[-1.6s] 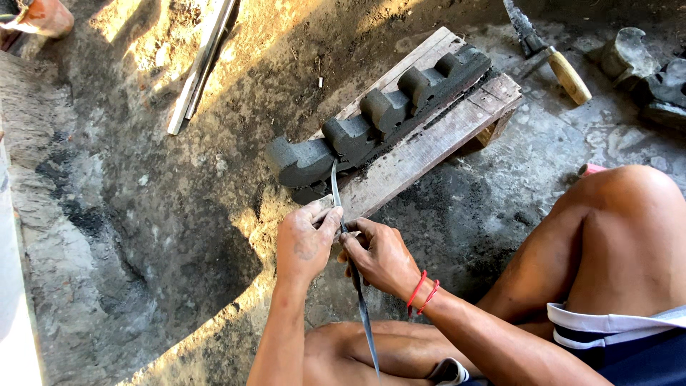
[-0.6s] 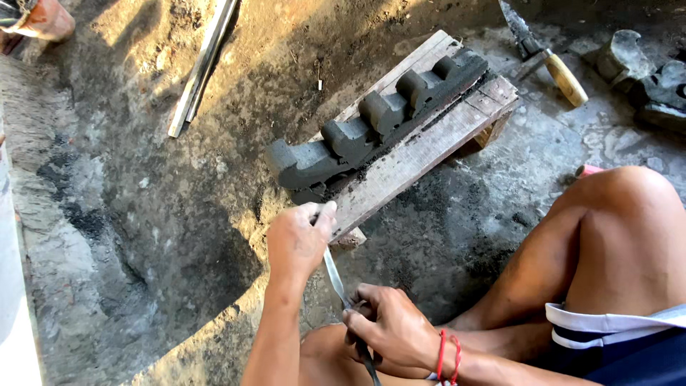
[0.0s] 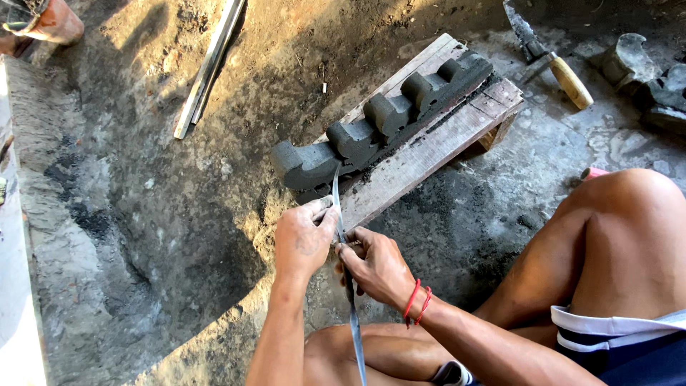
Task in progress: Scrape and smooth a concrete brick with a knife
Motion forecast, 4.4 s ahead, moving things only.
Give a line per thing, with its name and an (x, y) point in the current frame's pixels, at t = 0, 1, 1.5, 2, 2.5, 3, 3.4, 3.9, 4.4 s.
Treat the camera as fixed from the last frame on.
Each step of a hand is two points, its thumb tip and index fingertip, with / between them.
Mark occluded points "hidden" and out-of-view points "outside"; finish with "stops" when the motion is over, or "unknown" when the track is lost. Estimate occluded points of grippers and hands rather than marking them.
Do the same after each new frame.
long double-ended metal carving knife: (347, 274) (360, 273) (371, 271) (375, 269) (375, 267) (377, 265) (377, 264) (377, 264) (381, 269)
left hand: (338, 211)/(335, 202) (347, 212)/(340, 208) (353, 210)/(349, 206) (351, 208)/(349, 203) (354, 206)/(353, 201) stops
right hand: (341, 251)/(337, 253) (351, 253)/(345, 252) (358, 252)/(356, 246) (362, 249)/(365, 243) (364, 244)/(364, 240) (363, 244)/(364, 239) (362, 242)/(364, 238) (364, 243)/(365, 238) (366, 247)/(368, 244)

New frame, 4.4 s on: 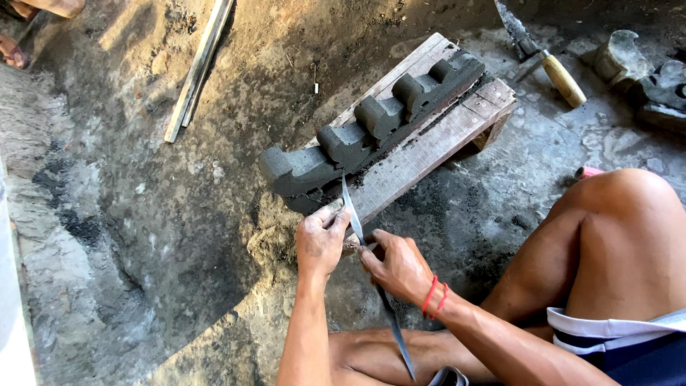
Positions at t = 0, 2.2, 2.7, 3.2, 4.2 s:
long double-ended metal carving knife: (375, 276) hidden hidden hidden (398, 267)

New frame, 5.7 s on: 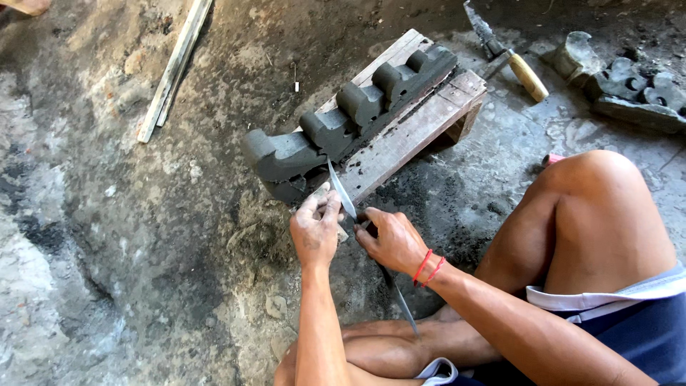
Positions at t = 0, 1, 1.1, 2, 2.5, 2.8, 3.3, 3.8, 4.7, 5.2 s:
long double-ended metal carving knife: (373, 242) (481, 276) (484, 277) (505, 241) (467, 273) (460, 269) (469, 263) (471, 263) (387, 196) (354, 174)
left hand: (340, 195)/(335, 192) (399, 209)/(388, 196) (397, 207)/(384, 198) (411, 190)/(391, 175) (378, 200)/(382, 205) (334, 176)/(335, 193) (328, 159)/(330, 192) (331, 159)/(331, 190) (302, 219)/(310, 221) (310, 218)/(308, 215)
right hand: (354, 230)/(361, 227) (458, 258)/(453, 246) (460, 262)/(453, 249) (494, 213)/(486, 215) (440, 263)/(436, 252) (437, 252)/(436, 243) (447, 246)/(444, 238) (449, 247)/(446, 242) (370, 201)/(365, 194) (346, 178)/(344, 174)

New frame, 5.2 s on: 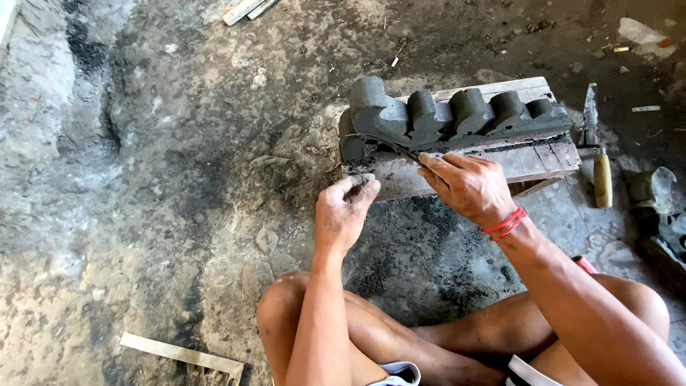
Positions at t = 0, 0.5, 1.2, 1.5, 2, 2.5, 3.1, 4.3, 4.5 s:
long double-ended metal carving knife: (433, 169) (447, 177) (444, 156) (442, 157) (441, 157) (438, 159) (440, 164) (453, 162) (459, 167)
right hand: (424, 169)/(423, 164) (434, 173)/(431, 167) (436, 157)/(432, 148) (433, 157)/(430, 148) (433, 159)/(429, 150) (430, 160)/(430, 152) (433, 164)/(432, 161) (448, 160)/(447, 156) (451, 163)/(454, 163)

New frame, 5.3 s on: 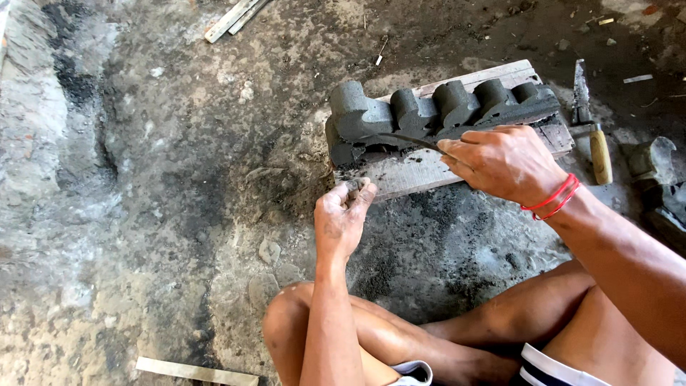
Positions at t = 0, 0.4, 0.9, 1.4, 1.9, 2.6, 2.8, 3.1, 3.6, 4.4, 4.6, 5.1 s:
long double-ended metal carving knife: (452, 154) (451, 151) (459, 154) (468, 156) (502, 186) (582, 175) (570, 219) (512, 287) (502, 230) (480, 210) stops
left hand: (374, 187)/(368, 182) (371, 187)/(367, 181) (374, 188)/(369, 182) (377, 189)/(370, 183) (386, 193)/(381, 186) (500, 261)/(505, 260) (516, 280)/(521, 267) (481, 202)/(481, 211) (456, 155)/(456, 164) (453, 154)/(450, 152) stops
right hand: (448, 156)/(450, 154) (447, 153)/(448, 151) (456, 154)/(457, 152) (463, 157)/(474, 158) (493, 187)/(495, 185) (574, 216)/(584, 203) (558, 233)/(552, 219) (495, 276)/(492, 255) (486, 221)/(485, 202) (467, 197)/(466, 182) stops

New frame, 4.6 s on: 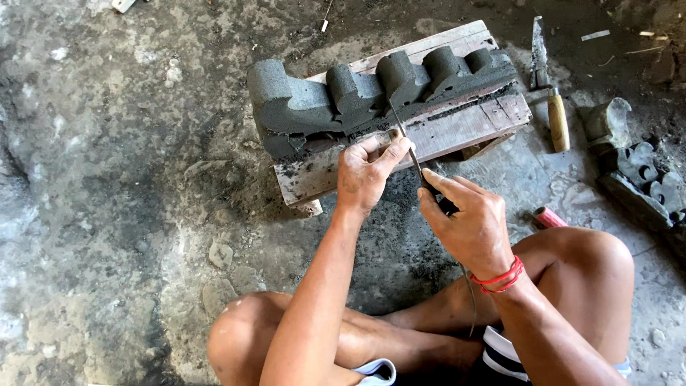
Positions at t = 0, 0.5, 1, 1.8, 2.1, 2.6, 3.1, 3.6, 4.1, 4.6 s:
long double-ended metal carving knife: (439, 202) (441, 200) (458, 230) (443, 203) (442, 203) (446, 217) (444, 212) (438, 212) (429, 229) (420, 220)
left hand: (412, 142)/(408, 135) (410, 142)/(404, 133) (396, 131)/(403, 136) (406, 143)/(399, 136) (403, 143)/(398, 137) (396, 143)/(394, 137) stops
right hand: (425, 190)/(424, 173) (426, 191)/(426, 174) (439, 216)/(437, 199) (427, 191)/(423, 177) (427, 193)/(424, 178) (426, 197)/(420, 184) (427, 192)/(422, 180) (422, 198)/(416, 184) (419, 206)/(412, 195) (412, 196)/(407, 184)

